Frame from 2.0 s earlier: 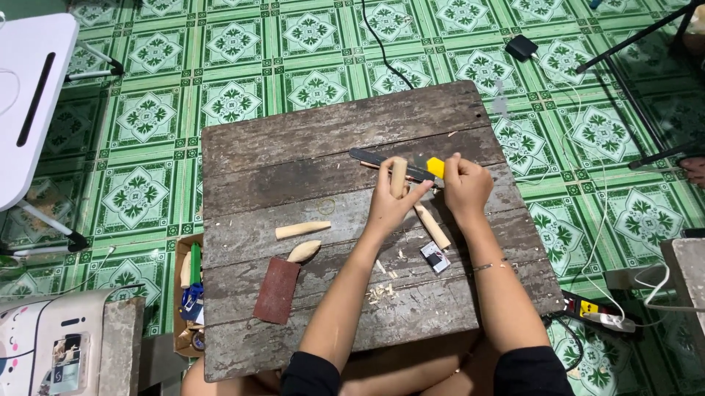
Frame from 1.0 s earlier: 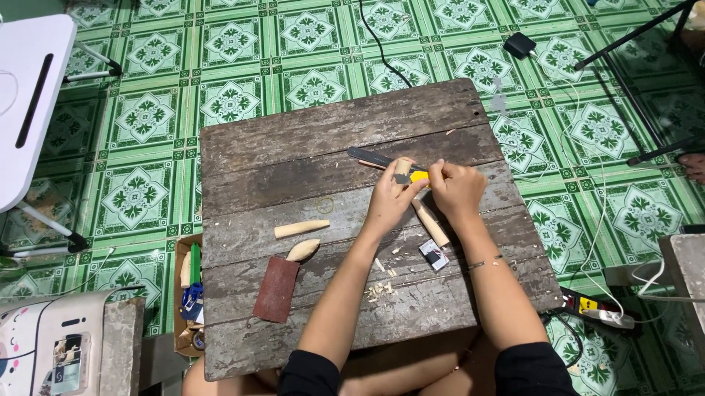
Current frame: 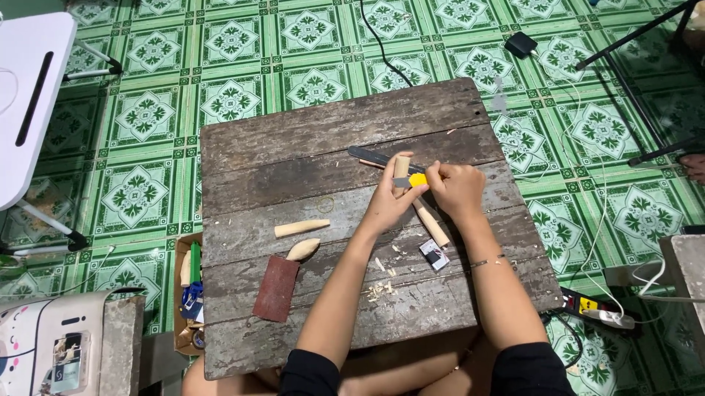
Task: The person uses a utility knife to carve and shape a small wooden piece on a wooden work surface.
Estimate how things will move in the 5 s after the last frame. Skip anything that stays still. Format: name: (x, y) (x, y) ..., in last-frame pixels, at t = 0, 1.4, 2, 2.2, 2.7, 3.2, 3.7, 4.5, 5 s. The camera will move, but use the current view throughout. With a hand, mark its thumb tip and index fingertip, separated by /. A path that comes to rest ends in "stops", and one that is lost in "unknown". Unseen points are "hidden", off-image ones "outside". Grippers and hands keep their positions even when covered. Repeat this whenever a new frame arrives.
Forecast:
yellow utility knife: (420, 180) (441, 163) (434, 161) (424, 172) stops
tapered wooden peg: (401, 174) (394, 169) (403, 161) (407, 159) (408, 156) (410, 156) (410, 156) (396, 153) (399, 154)
left hand: (428, 187)/(414, 154) (398, 164)/(397, 148) (397, 167)/(392, 160) (398, 169)/(395, 155) (396, 168)/(404, 148) (398, 170)/(406, 148) (397, 170)/(403, 149) (387, 165)/(391, 146) (389, 165)/(393, 146)
right hand: (438, 163)/(442, 189) (460, 152)/(449, 180) (447, 149)/(442, 180) (439, 154)/(438, 182) (438, 158)/(439, 180) (445, 156)/(444, 180) (436, 154)/(440, 180) (418, 179)/(422, 163) (420, 179)/(422, 162)

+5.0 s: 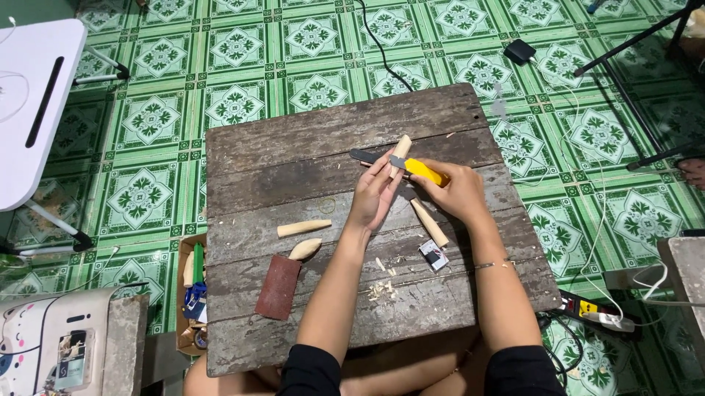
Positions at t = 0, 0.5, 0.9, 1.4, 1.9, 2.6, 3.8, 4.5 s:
yellow utility knife: (421, 169) (461, 145) (421, 173) (420, 171) (421, 170) (481, 141) (423, 171) (427, 167)
right hand: (420, 180)/(422, 164) (447, 148)/(464, 137) (418, 179)/(423, 168) (418, 179)/(421, 166) (419, 178)/(422, 164) (463, 143)/(483, 145) (421, 178)/(425, 164) (426, 175)/(431, 161)

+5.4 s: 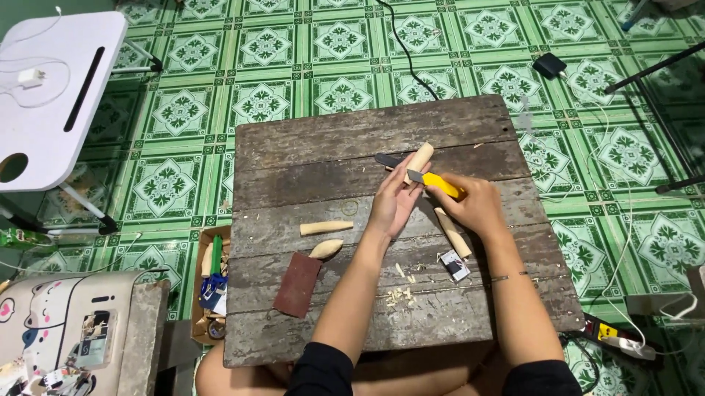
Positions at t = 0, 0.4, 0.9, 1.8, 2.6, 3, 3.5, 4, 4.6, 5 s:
yellow utility knife: (438, 184) (449, 173) (450, 172) (438, 183) (456, 167) (446, 178) (440, 182) (441, 179) (498, 158) (447, 181)
left hand: (404, 167)/(414, 152) (406, 170)/(414, 155) (402, 166)/(414, 154) (407, 171)/(415, 152) (408, 175)/(415, 156) (408, 174)/(414, 155) (411, 173)/(417, 154) (411, 175)/(417, 155) stops
right hand: (436, 190)/(443, 178) (448, 180)/(455, 166) (444, 179)/(454, 166) (437, 190)/(442, 176) (448, 178)/(464, 165) (442, 185)/(450, 173) (438, 189)/(443, 177) (440, 187)/(446, 173) (492, 156)/(498, 151) (442, 187)/(452, 176)

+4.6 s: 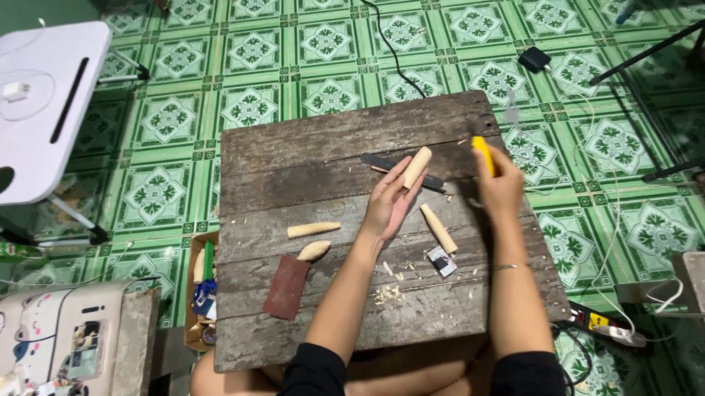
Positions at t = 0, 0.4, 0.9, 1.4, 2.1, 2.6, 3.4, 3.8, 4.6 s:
yellow utility knife: (483, 154) (433, 179) (432, 181) (430, 182) (430, 182) (431, 178) (432, 185) stops
tapered wooden peg: (416, 167) (413, 166) (412, 170) (410, 171) (406, 172) (401, 173) (412, 177) stops
left hand: (404, 178)/(408, 157) (402, 176)/(408, 156) (412, 183)/(407, 163) (415, 186)/(411, 159) (427, 183)/(418, 159) (428, 177)/(413, 155) (432, 190)/(423, 163) (436, 194)/(427, 173) (438, 194)/(425, 188)
right hand: (476, 152)/(483, 147) (429, 184)/(438, 174) (431, 189)/(439, 175) (428, 194)/(436, 178) (426, 191)/(433, 175) (428, 188)/(433, 171) (444, 168)/(451, 194) stops

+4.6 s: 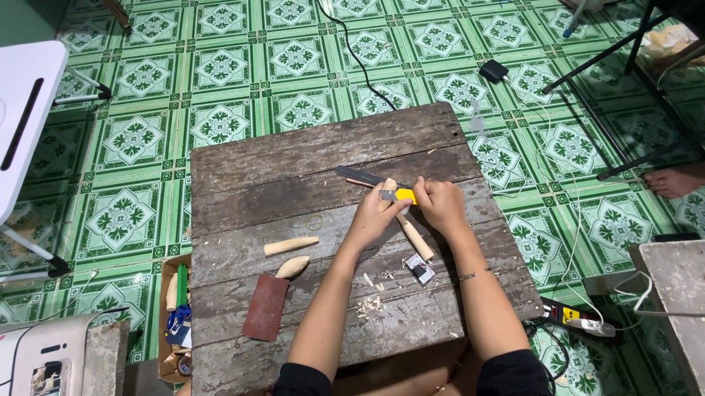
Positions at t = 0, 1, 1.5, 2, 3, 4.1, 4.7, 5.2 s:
left hand: (411, 202)/(399, 198) (414, 202)/(398, 191) (417, 195)/(390, 182) (415, 201)/(399, 190) (414, 201)/(396, 190) (412, 200)/(399, 189) (413, 195)/(395, 187) (413, 195)/(390, 185)

